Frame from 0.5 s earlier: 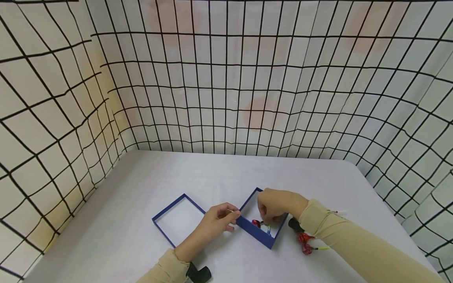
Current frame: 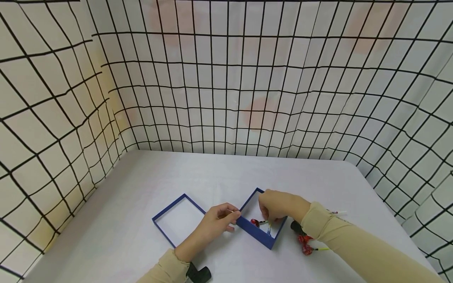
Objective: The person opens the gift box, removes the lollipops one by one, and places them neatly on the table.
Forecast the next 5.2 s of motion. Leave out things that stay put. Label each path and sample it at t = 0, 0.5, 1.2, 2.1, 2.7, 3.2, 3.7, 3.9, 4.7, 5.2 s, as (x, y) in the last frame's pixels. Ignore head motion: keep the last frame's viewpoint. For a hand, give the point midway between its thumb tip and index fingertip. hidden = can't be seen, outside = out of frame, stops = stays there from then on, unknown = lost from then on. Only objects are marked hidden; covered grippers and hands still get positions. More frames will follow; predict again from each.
red lollipop with green stick: (258, 222) (257, 221) (256, 214) (271, 204) (297, 209) (320, 225) (337, 241) stops
right hand: (272, 221) (272, 218) (272, 214) (287, 206) (314, 211) (338, 226) (354, 241) (357, 244) (354, 242) (354, 241)

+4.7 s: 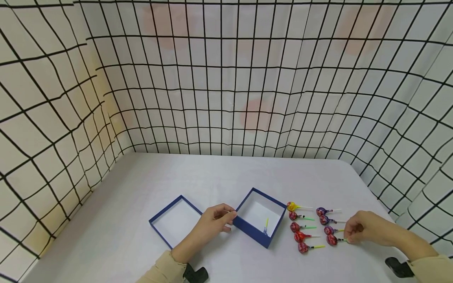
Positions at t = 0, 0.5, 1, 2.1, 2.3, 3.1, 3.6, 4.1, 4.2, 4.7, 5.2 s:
right hand: (349, 238) (350, 238) (350, 237) (330, 214) (327, 211) (300, 199) (285, 200) (271, 209) (270, 212) (269, 222) (267, 226)

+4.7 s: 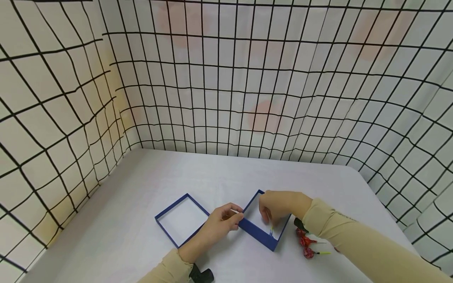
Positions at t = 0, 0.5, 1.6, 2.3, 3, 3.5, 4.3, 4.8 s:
blue and white lollipop with yellow stick: (271, 233) (269, 232) (260, 225) (256, 221) (273, 210) (289, 207) (331, 226) (340, 239)
right hand: (275, 225) (273, 229) (272, 225) (271, 222) (288, 213) (305, 211) (347, 230) (357, 243)

